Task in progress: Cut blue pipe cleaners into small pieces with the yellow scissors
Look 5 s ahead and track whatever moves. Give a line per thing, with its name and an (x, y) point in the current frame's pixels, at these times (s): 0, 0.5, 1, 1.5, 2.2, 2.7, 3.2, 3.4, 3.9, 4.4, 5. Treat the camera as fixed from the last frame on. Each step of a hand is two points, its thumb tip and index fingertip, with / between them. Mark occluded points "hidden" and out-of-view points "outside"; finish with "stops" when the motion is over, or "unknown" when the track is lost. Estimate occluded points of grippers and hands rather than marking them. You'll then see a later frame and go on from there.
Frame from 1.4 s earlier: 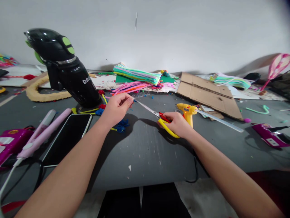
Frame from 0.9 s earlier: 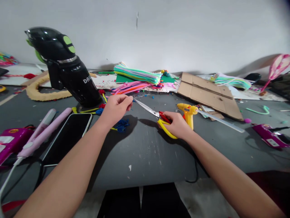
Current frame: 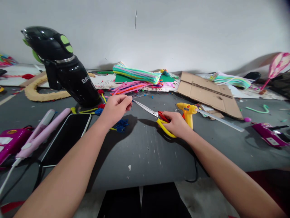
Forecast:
yellow and red scissors: (158, 115) (158, 115) (158, 115) (160, 114) (158, 115) (159, 113) (159, 113) (160, 113) (161, 107) (169, 102) (169, 101)
short blue pipe cleaner piece: (133, 101) (133, 100) (133, 100) (133, 100) (133, 99) (132, 100) (121, 121) hidden hidden hidden hidden
left hand: (133, 98)/(132, 107) (133, 98)/(131, 107) (133, 98)/(131, 107) (132, 97)/(131, 106) (133, 97)/(131, 106) (131, 96)/(129, 107) (123, 105)/(119, 112) (123, 108)/(116, 114) (138, 105)/(137, 105) (152, 96)/(153, 94) (150, 91)/(150, 94)
right hand: (161, 123)/(168, 123) (159, 123)/(166, 124) (161, 123)/(167, 123) (159, 123)/(165, 123) (160, 123)/(166, 124) (158, 123)/(163, 123) (158, 122)/(163, 123) (158, 122)/(164, 123) (156, 116)/(164, 119) (162, 108)/(165, 113) (162, 108)/(166, 113)

